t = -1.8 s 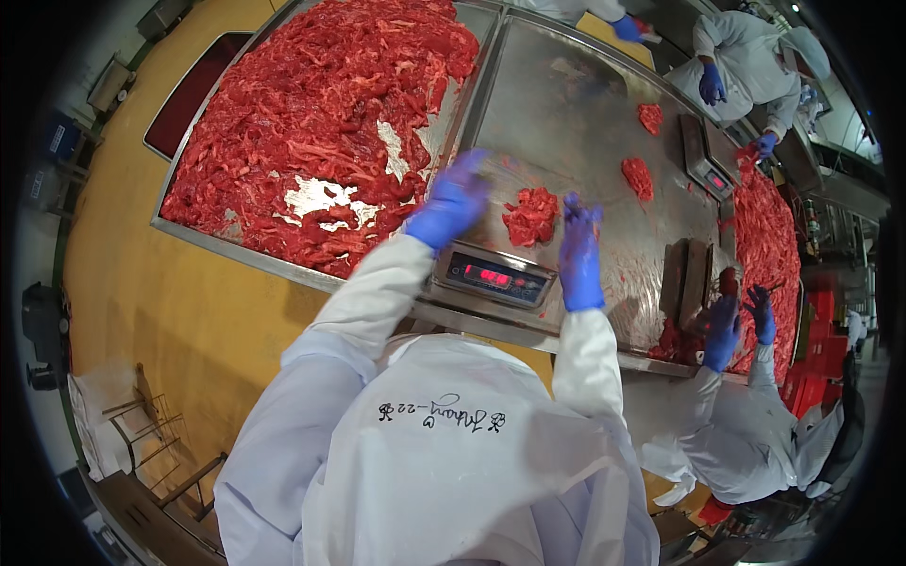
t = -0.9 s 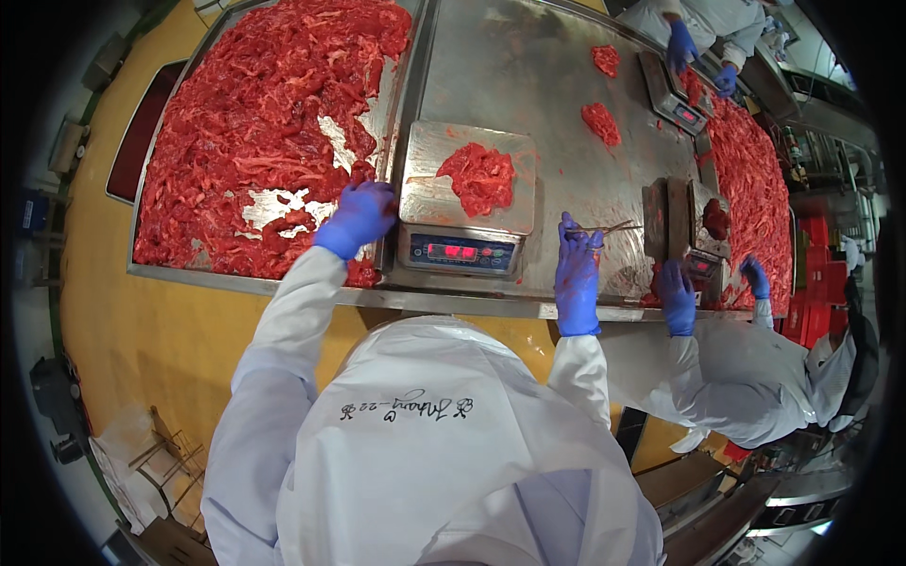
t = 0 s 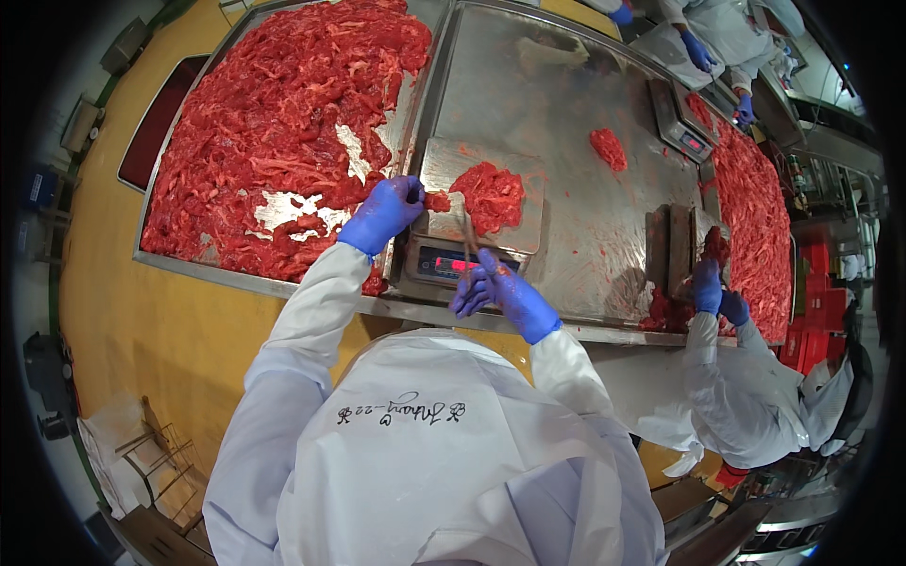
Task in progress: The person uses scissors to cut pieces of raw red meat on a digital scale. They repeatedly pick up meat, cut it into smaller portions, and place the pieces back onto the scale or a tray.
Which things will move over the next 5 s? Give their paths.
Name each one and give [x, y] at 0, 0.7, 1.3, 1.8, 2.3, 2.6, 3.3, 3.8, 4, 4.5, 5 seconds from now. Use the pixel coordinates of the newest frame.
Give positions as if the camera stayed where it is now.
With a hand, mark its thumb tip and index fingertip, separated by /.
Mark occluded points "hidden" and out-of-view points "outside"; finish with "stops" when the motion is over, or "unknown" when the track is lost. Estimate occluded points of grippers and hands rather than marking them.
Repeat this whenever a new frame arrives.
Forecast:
metal scissors: [469, 248] [484, 250] [523, 163] [542, 223] [593, 169] [603, 197] [606, 201] [508, 217] [493, 233] [579, 258] [568, 224]
portion of raw red meat: [488, 197] [488, 197] [497, 215] [571, 234] [543, 133] [543, 133] [543, 133] [543, 133] [543, 133] hidden hidden
portion of raw red meat: hidden hidden hidden hidden hidden [367, 180] [496, 193] [493, 195] [491, 199] stops
left hand: [419, 205]/[417, 200] [387, 192]/[387, 184] [493, 206]/[479, 165] [533, 257]/[549, 226] [301, 224]/[294, 219] [366, 201]/[358, 186] [497, 192]/[510, 168] [415, 198]/[413, 176] [451, 186]/[448, 158] [377, 232]/[377, 225] [416, 177]/[423, 146]
right hand: [480, 256]/[462, 289] [495, 266]/[482, 294] [505, 193]/[502, 182] [603, 236]/[581, 211] [583, 169]/[569, 159] [583, 213]/[569, 193] [597, 216]/[572, 193] [513, 215]/[487, 230] [496, 224]/[476, 255] [598, 270]/[561, 285] [585, 231]/[547, 248]

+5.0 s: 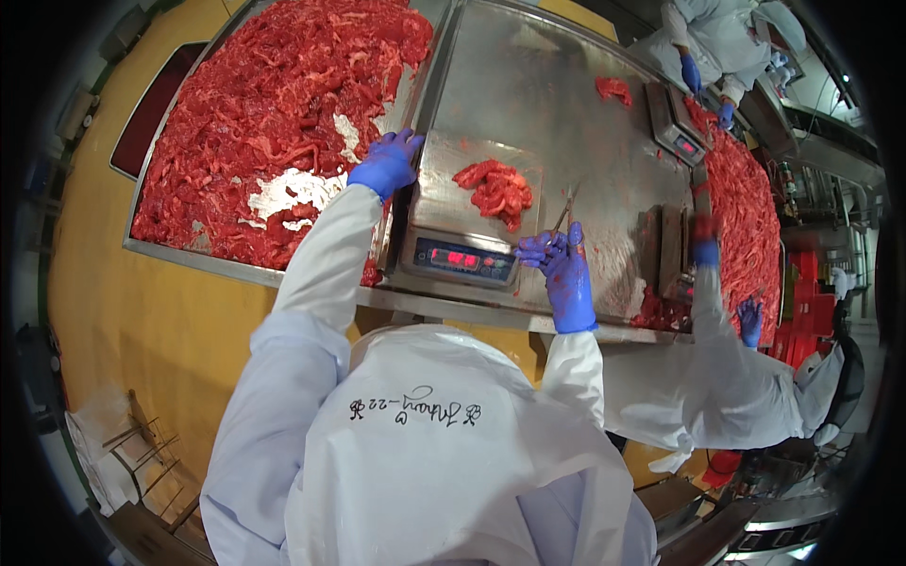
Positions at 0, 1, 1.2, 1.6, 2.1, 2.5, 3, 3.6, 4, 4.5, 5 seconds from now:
metal scissors: [562, 218] [580, 222] [572, 215] [551, 196] [522, 174] [400, 200] [434, 198] [533, 234] [585, 236] [598, 250] [604, 244]
portion of raw red meat: [497, 191] [497, 191] [530, 220] [565, 158] [540, 119] stops
portion of raw red meat: hidden hidden hidden hidden hidden hidden hidden hidden hidden [368, 155] [489, 186]
left hand: [409, 170]/[417, 139] [456, 222]/[440, 160] [523, 250]/[523, 209] [418, 133]/[425, 145] [412, 222]/[414, 204] [249, 211]/[249, 209] [335, 183]/[331, 164] [345, 196]/[351, 190] [454, 190]/[457, 172] [377, 164]/[375, 146] [424, 136]/[429, 109]
right hand: [579, 224]/[541, 241] [578, 224]/[558, 206] [590, 228]/[561, 210] [619, 174]/[594, 159] [505, 179]/[493, 165] [376, 215]/[370, 205] [395, 229]/[390, 217] [514, 253]/[490, 235] [573, 252]/[540, 236] [591, 271]/[555, 250] [594, 258]/[564, 237]

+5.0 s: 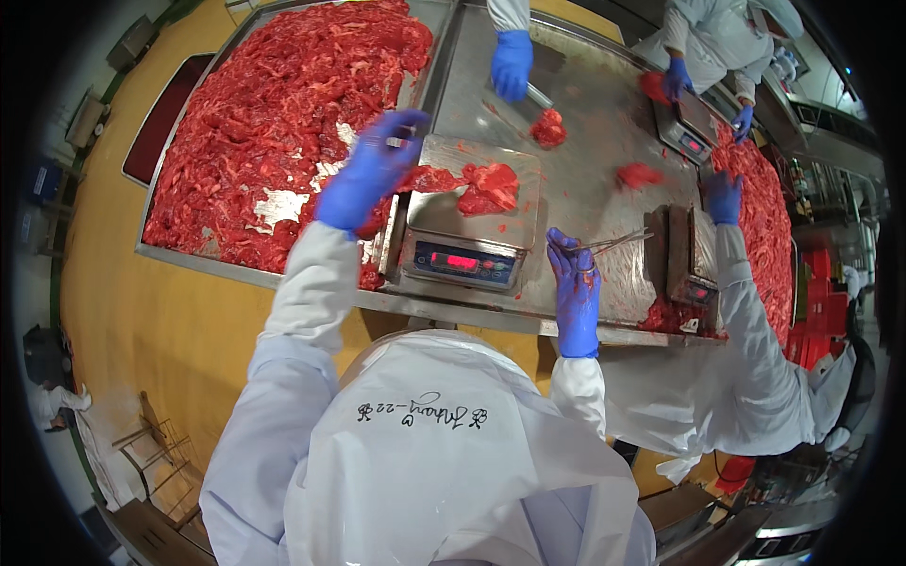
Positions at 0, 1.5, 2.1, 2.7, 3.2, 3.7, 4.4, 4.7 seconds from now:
metal scissors: [603, 243] [452, 219] [495, 239] [514, 185] [467, 224] [466, 232] [465, 217] [504, 239]
left hand: [420, 141]/[425, 114] [427, 202]/[429, 196] [306, 163]/[309, 147] [444, 188]/[441, 160] [420, 210]/[420, 206] [421, 210]/[424, 206] [430, 159]/[431, 157] [413, 217]/[415, 211]
right hand: [593, 258]/[564, 238] [449, 219]/[443, 252] [512, 240]/[494, 271] [508, 190]/[485, 216] [465, 231]/[466, 262] [464, 230]/[469, 257] [464, 214]/[468, 238] [518, 243]/[511, 271]

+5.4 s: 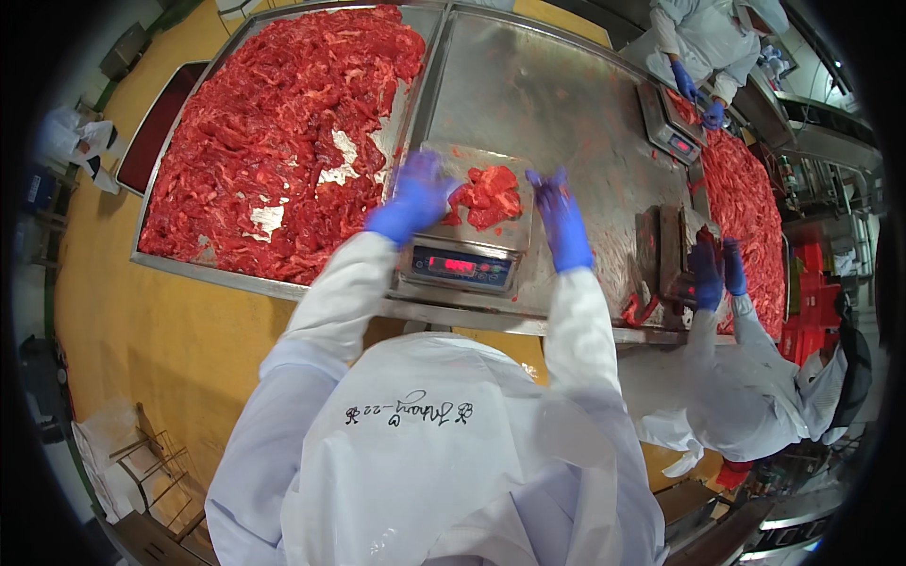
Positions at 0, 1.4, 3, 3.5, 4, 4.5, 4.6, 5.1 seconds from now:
metal scissors: [544, 178] [595, 199] [560, 211] [583, 264] [588, 234] [591, 234] [581, 226] [536, 234]
left hand: [453, 181]/[439, 155] [405, 200]/[409, 181] [399, 170]/[404, 158] [375, 205]/[348, 185] [344, 249]/[347, 245] [410, 212]/[400, 213] [449, 203]/[449, 194] [402, 202]/[398, 190]
right hand: [533, 206]/[538, 191] [597, 204]/[577, 187] [555, 223]/[529, 211] [585, 264]/[569, 249] [593, 250]/[562, 226] [596, 245]/[557, 225] [590, 241]/[549, 219] [548, 229]/[521, 238]

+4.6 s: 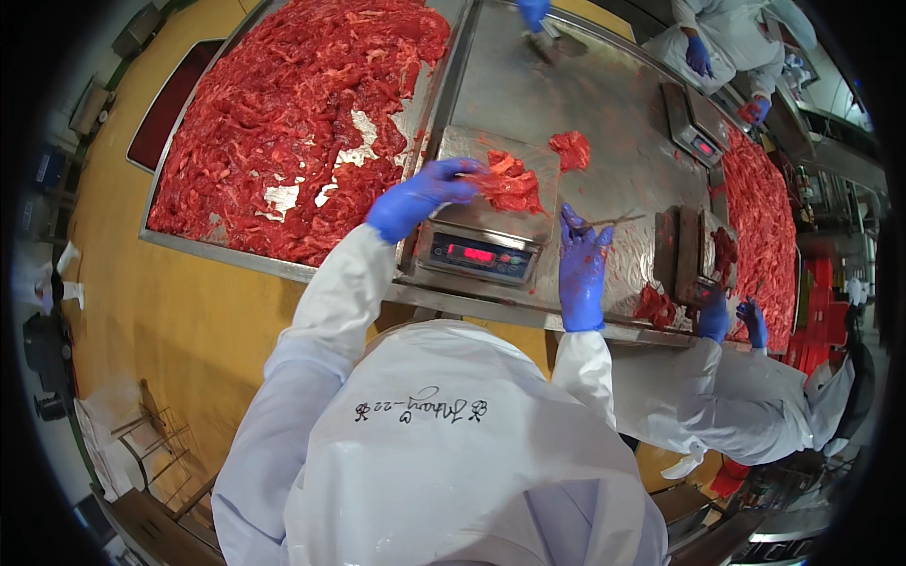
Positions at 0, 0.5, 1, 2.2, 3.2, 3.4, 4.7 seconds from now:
metal scissors: [604, 222] [560, 227] [488, 221] [572, 147] [624, 191] [615, 225] [608, 218]
portion of raw red meat: [510, 184] [510, 184] [510, 184] [529, 189] [586, 165] stops
left hand: [473, 191]/[472, 182] [423, 187]/[418, 175] [416, 194]/[413, 175] [522, 205]/[512, 165] [341, 166]/[325, 149] [386, 212]/[380, 188] [501, 177]/[500, 168]
right hand: [613, 238]/[573, 213] [572, 223]/[544, 231] [486, 232]/[485, 256] [555, 162]/[545, 153] [611, 195]/[606, 180] [598, 235]/[594, 219] [593, 231]/[571, 213]

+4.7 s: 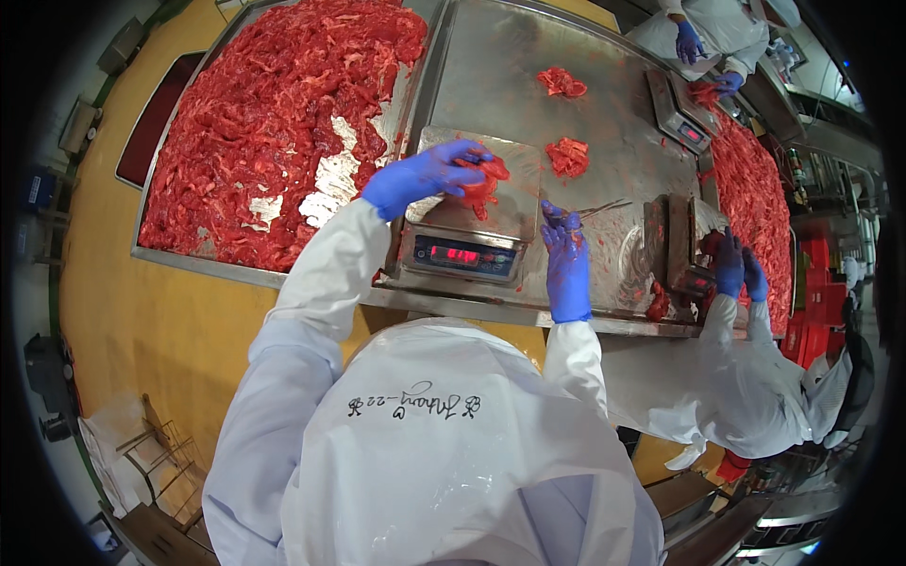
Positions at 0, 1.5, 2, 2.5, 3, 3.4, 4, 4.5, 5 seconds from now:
metal scissors: [592, 211] [455, 208] [555, 225] [566, 203] [612, 228] [602, 212] [589, 192] [602, 198] [611, 234]
portion of raw red meat: [480, 181] [475, 178] [475, 178] [475, 178] [475, 178] [595, 198] [552, 138] stops
portion of raw red meat: hidden hidden hidden hidden hidden hidden hidden [402, 140] [483, 179]
left hand: [478, 176]/[478, 167] [402, 178]/[402, 172] [371, 205]/[370, 180] [366, 180]/[346, 152] [438, 234]/[429, 164] [494, 187]/[482, 143] [333, 195]/[310, 183] [405, 151]/[411, 139] [369, 180]/[366, 157]
right hand: [576, 225]/[553, 208] [455, 206]/[451, 232] [570, 239]/[540, 252] [570, 218]/[544, 225] [587, 230]/[568, 209] [629, 212]/[605, 181] [577, 196]/[568, 185] [579, 218]/[568, 190] [588, 246]/[573, 226]

